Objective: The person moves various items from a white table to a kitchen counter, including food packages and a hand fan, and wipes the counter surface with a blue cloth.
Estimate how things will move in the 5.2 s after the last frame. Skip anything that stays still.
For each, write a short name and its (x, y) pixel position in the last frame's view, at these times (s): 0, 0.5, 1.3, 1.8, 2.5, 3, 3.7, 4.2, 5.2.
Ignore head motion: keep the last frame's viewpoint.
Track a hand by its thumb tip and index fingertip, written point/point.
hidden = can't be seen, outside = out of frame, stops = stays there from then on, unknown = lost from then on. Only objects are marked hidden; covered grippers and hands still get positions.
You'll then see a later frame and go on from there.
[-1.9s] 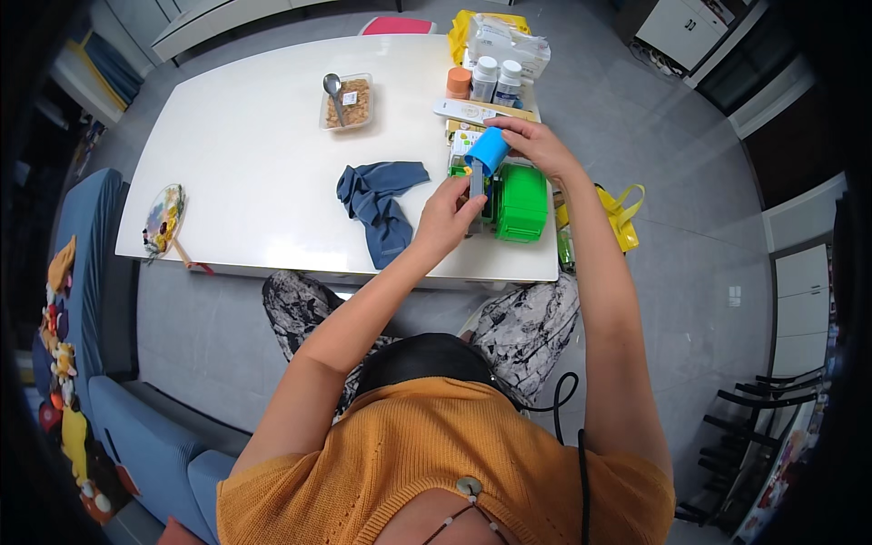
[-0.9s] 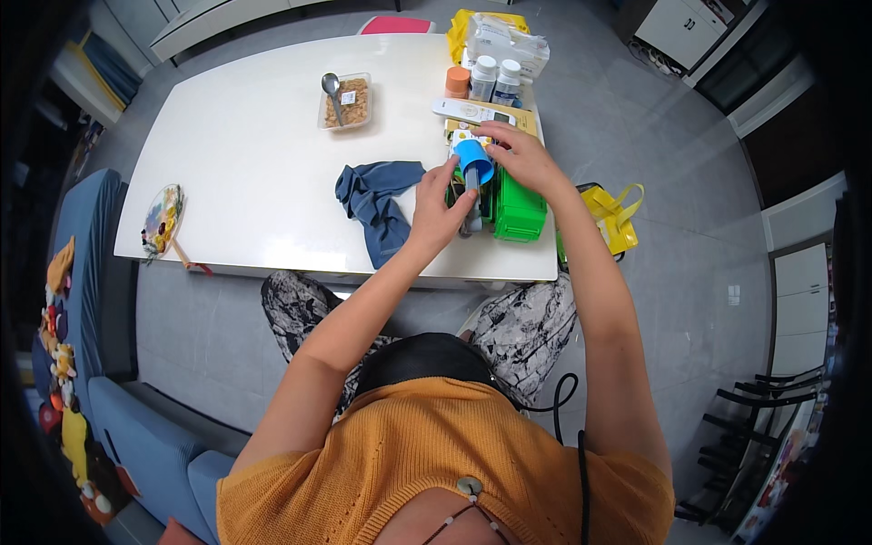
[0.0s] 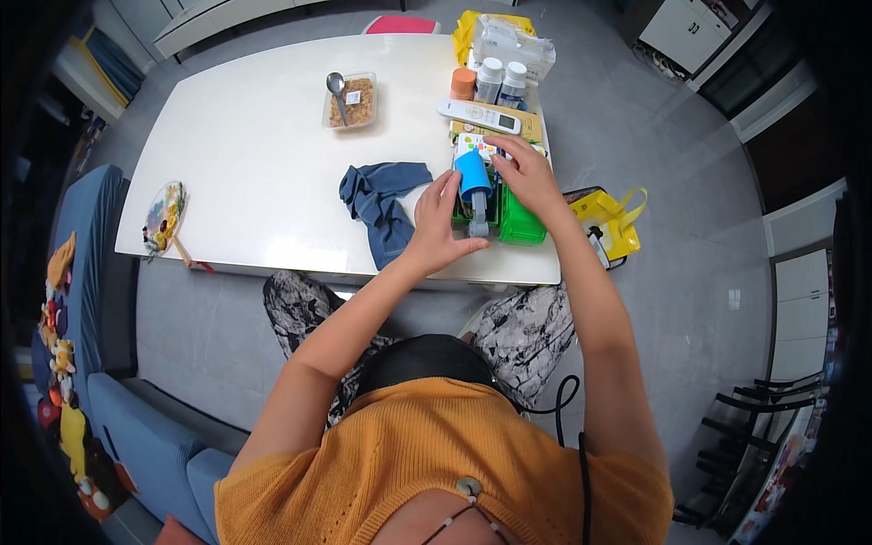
blue cloth: (379, 204) (379, 204) (379, 204) (379, 204) (412, 184) (414, 195) (411, 195) (388, 212) (441, 272)
clear plastic snack box: (352, 102) (352, 102) (352, 102) (352, 102) (348, 102) (384, 89) (415, 84) stops
left hand: (484, 242)/(457, 173) (488, 246)/(473, 167) (477, 235)/(457, 172) (353, 188)/(351, 178) (337, 129)/(336, 128) (373, 115)/(376, 111) (381, 136)/(378, 131) (298, 245)/(303, 235) (308, 244)/(313, 235)
right hand: (495, 159)/(489, 140) (538, 193)/(546, 177) (559, 186)/(570, 168) (418, 189)/(409, 176) (424, 211)/(422, 180) (421, 229)/(419, 196) (421, 223)/(418, 191) (374, 218)/(374, 184) (457, 292)/(437, 269)

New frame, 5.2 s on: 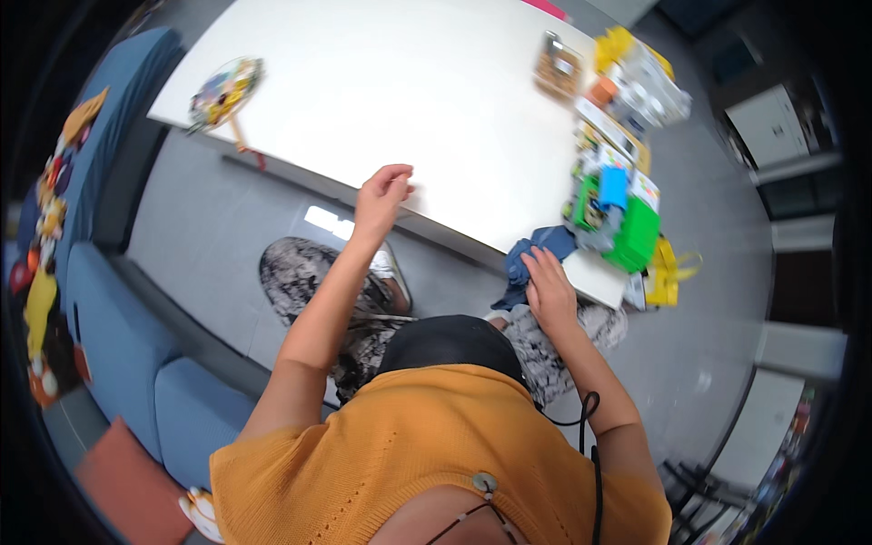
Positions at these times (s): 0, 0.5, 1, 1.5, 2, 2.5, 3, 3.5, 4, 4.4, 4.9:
blue cloth: (534, 259) (383, 157) (370, 128) (354, 151) (528, 233) (543, 248) (608, 294) (622, 269) (613, 302) (571, 318) (703, 392)
round hand fan with dried flowers: (226, 93) (226, 93) (235, 89) (266, 80) (454, 94) (509, 114) stops
left hand: (404, 175)/(410, 168) (241, 155)/(241, 164) (245, 146)/(256, 163) (267, 145)/(272, 163) (427, 166)/(413, 180) (481, 183)/(460, 188) (540, 255)/(531, 249) (540, 276)/(535, 271) (532, 284)/(524, 279) (526, 286)/(525, 280) (665, 303)/(658, 296)
right hand: (532, 282)/(527, 254) (373, 194)/(366, 155) (359, 117)/(353, 94) (366, 201)/(335, 178) (519, 271)/(503, 252) (533, 282)/(522, 263) (589, 319)/(589, 299) (617, 277)/(625, 258) (609, 290)/(604, 278) (569, 317)/(569, 297) (701, 391)/(708, 369)

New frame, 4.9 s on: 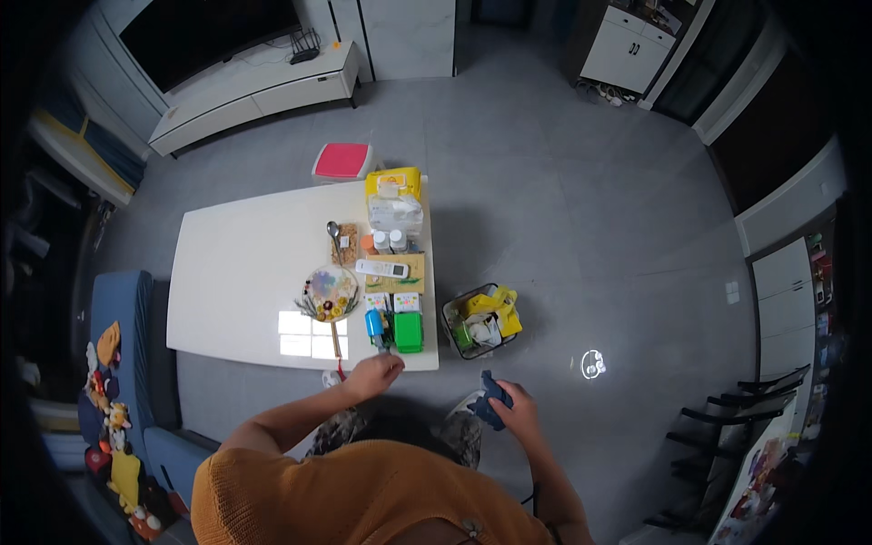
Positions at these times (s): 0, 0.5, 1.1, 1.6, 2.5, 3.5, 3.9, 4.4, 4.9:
blue cloth: (490, 401) (585, 407) (637, 390) (697, 382) (759, 390) (731, 495) stops
left hand: (399, 370)/(399, 367) (512, 359)/(510, 358) (574, 319)/(573, 317) (664, 308)/(663, 310) (756, 326)/(753, 327) (748, 439)/(746, 440) (742, 462)/(739, 462) (742, 484)/(740, 484) (731, 509)/(730, 507)
right hand: (491, 400)/(500, 381) (610, 397)/(608, 387) (667, 377)/(662, 368) (712, 375)/(712, 367) (765, 391)/(765, 388) (732, 499)/(737, 496) (736, 505)/(742, 503) (721, 517)/(723, 513) (707, 533)/(708, 529)

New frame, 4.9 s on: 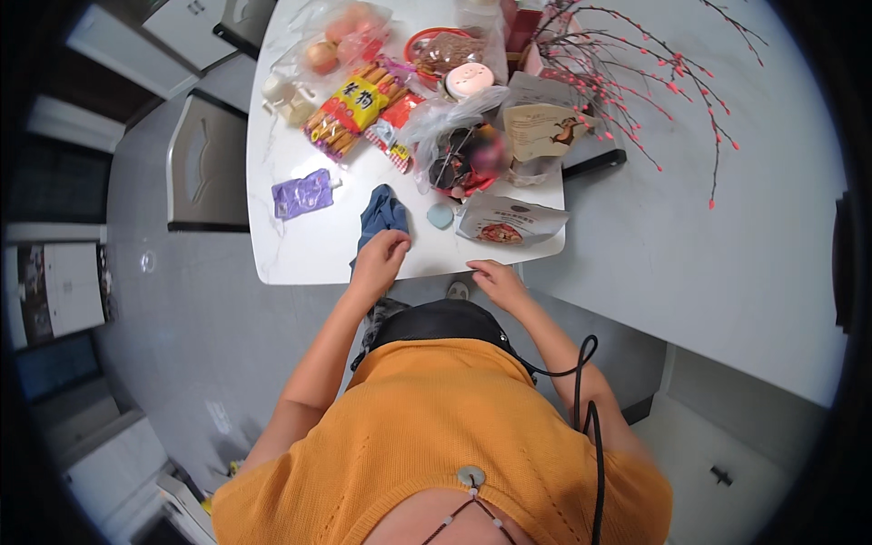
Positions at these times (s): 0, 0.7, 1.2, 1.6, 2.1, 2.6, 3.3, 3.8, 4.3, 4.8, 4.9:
blue cloth: (381, 221) (381, 221) (377, 233) (392, 230) (363, 212) (318, 211) (265, 225) (360, 239) (359, 195) (257, 239) (259, 235)
purple spouted pouch: (302, 193) (302, 193) (302, 193) (302, 193) (278, 220) (246, 243) (223, 283) (242, 313) (232, 329) (222, 293) (221, 284)
left hand: (404, 244)/(404, 240) (374, 282)/(374, 279) (311, 268)/(310, 264) (295, 205)/(287, 208) (272, 235)/(270, 245) (246, 266)/(247, 273) (229, 301)/(230, 306) (250, 316)/(255, 320) (242, 331)/(247, 332) (229, 310)/(231, 313) (227, 300)/(230, 303)
right hand: (475, 276)/(469, 265) (449, 277)/(440, 266) (375, 246)/(377, 213) (401, 267)/(388, 238) (362, 230)/(353, 204) (326, 232)/(312, 214) (277, 243)/(261, 233) (368, 256)/(355, 239) (353, 198)/(344, 180) (271, 262)/(255, 250) (274, 263)/(256, 252)

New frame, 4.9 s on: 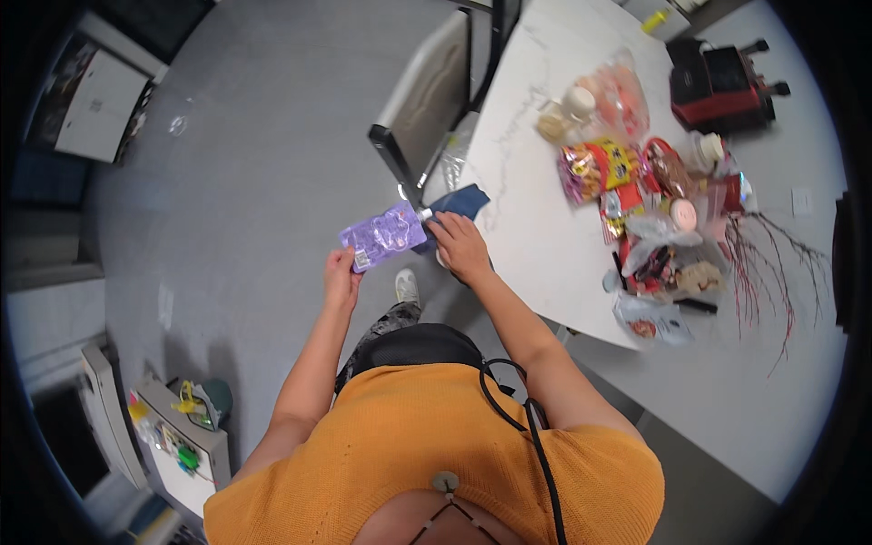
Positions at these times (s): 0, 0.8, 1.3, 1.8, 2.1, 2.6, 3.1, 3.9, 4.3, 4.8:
blue cloth: (456, 211) (565, 252) (467, 242) (567, 302) (549, 285) (481, 185) (485, 168) (551, 297) (571, 314) (576, 319)
purple spouted pouch: (383, 236) (431, 245) (393, 254) (436, 252) (403, 256) (389, 254) (388, 248) (461, 270) (491, 261) (514, 273)
left hand: (348, 246)/(349, 251) (392, 257)/(392, 263) (359, 274)/(363, 275) (397, 268)/(400, 268) (367, 276)/(372, 278) (355, 274)/(357, 280) (357, 268)/(358, 272) (423, 279)/(425, 279) (454, 272)/(453, 270) (530, 297)/(526, 287)
right hand: (442, 243)/(433, 222) (554, 247)/(564, 225) (462, 271)/(454, 250) (562, 320)/(562, 302) (538, 306)/(537, 286) (465, 188)/(460, 169) (469, 166)/(466, 152) (544, 322)/(540, 308) (570, 336)/(562, 326) (576, 339)/(571, 331)

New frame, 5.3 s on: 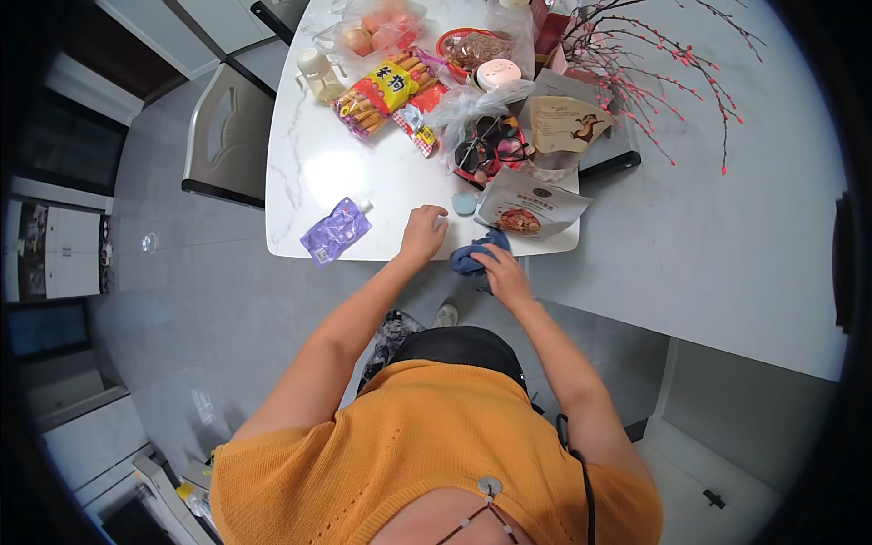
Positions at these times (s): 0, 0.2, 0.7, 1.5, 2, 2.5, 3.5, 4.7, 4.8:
blue cloth: (480, 253) (471, 253) (425, 211) stops
left hand: (444, 226)/(443, 215) (418, 232)/(419, 222) (337, 235)/(338, 226) (326, 150)/(327, 145) (327, 95)/(328, 92) (338, 61)/(344, 62) (336, 75)/(343, 77) (325, 135)/(325, 134) (320, 138)/(320, 138)
right hand: (489, 270)/(475, 255) (477, 264)/(468, 244) (417, 198)/(412, 178) (388, 136)/(398, 143) (397, 99)/(396, 98) (374, 33)/(372, 23) (410, 18)/(418, 21) (389, 139)/(401, 139) (382, 140)/(391, 143)

